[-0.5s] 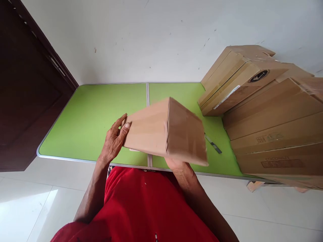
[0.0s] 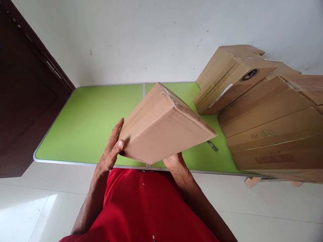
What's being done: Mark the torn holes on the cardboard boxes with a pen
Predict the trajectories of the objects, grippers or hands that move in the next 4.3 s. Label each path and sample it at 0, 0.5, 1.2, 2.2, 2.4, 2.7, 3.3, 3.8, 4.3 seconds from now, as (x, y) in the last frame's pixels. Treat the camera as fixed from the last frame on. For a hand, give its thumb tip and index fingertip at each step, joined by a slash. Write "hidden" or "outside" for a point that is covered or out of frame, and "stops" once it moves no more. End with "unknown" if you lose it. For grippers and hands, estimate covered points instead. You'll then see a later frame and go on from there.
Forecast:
small plain cardboard box with a torn corner: (163, 124) (149, 130) (144, 129) (160, 125) (152, 125) (152, 118) (130, 158) (145, 158) (148, 153)
left hand: (121, 139)/(123, 120) (111, 136)/(124, 133) (111, 133)/(125, 129) (93, 153)/(125, 113) (129, 150)/(123, 116) (116, 137)/(124, 136) (103, 140)/(108, 110) (134, 125)/(141, 116) (145, 125)/(152, 115)
right hand: (168, 134)/(157, 134) (161, 130)/(160, 143) (172, 125)/(163, 138) unknown

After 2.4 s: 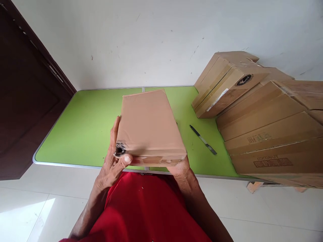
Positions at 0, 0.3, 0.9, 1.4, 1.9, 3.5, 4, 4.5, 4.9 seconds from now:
small plain cardboard box with a torn corner: (150, 128) (150, 121) (128, 160) (143, 161) (146, 155) hidden (123, 153) (131, 154) (142, 159)
black and clear pen: (203, 140) (203, 140) (203, 140) (203, 140) (203, 140) (203, 140) (201, 130) (195, 129) (193, 136)
left hand: (126, 152)/(122, 119) (115, 139)/(122, 138) (102, 143)/(108, 113) (132, 128)/(140, 120) (144, 128)/(150, 118) unknown
right hand: (175, 139)/(159, 141) (166, 139)/(163, 134) (203, 105)/(181, 104) (138, 132)/(136, 121) (154, 130)/(157, 121) (193, 136)/(192, 133) (199, 140)/(195, 136) (195, 133)/(191, 126) (175, 140)/(175, 135)

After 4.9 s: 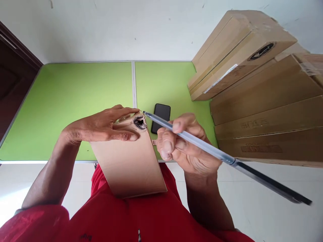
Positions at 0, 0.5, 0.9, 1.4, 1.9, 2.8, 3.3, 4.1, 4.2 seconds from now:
small plain cardboard box with a torn corner: (130, 156) (130, 157) (130, 157) (131, 158) (130, 159) (125, 156) (123, 155) (119, 155) (120, 156)
black and clear pen: hidden hidden hidden hidden hidden (133, 91) (131, 97) (130, 101) (130, 101)
left hand: (138, 138)/(140, 113) (140, 140)/(140, 115) (142, 140)/(142, 114) (143, 140)/(141, 115) (141, 140)/(140, 115) (130, 139)/(132, 113) (125, 136)/(127, 112) (105, 139)/(116, 114) (107, 137)/(117, 114)
right hand: (174, 144)/(174, 135) (162, 143)/(159, 128) (152, 137)/(148, 128) (157, 137)/(151, 134) (177, 127)/(173, 128) (129, 108)/(134, 110) (126, 106)/(131, 106) (151, 123)/(163, 117) (152, 122)/(158, 118)

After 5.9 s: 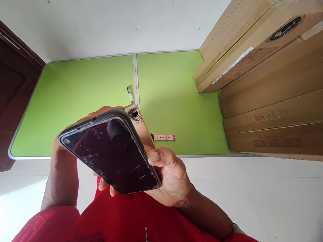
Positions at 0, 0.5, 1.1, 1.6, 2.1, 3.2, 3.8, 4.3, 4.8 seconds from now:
small plain cardboard box with a torn corner: hidden hidden (118, 153) (128, 153) (128, 153) (136, 133) (183, 46) (181, 43) (201, 20)
black smartphone: (112, 151) (119, 146) (156, 131) (173, 117) (165, 115) (177, 107) stops
right hand: (146, 151)/(107, 153) (148, 137)/(108, 153) (175, 119)/(143, 128) (176, 108)/(167, 113) (169, 111)/(173, 119) (171, 144)/(170, 99) (184, 61)/(218, 35) (180, 71)/(195, 54) (188, 86)/(189, 78)

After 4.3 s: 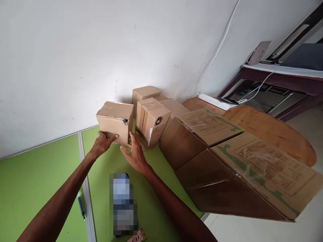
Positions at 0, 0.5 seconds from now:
small plain cardboard box with a torn corner: (116, 122) (122, 108)
left hand: (116, 135)/(110, 135) (122, 119)/(120, 118)
right hand: (121, 146)/(127, 129) (130, 162)/(129, 152)

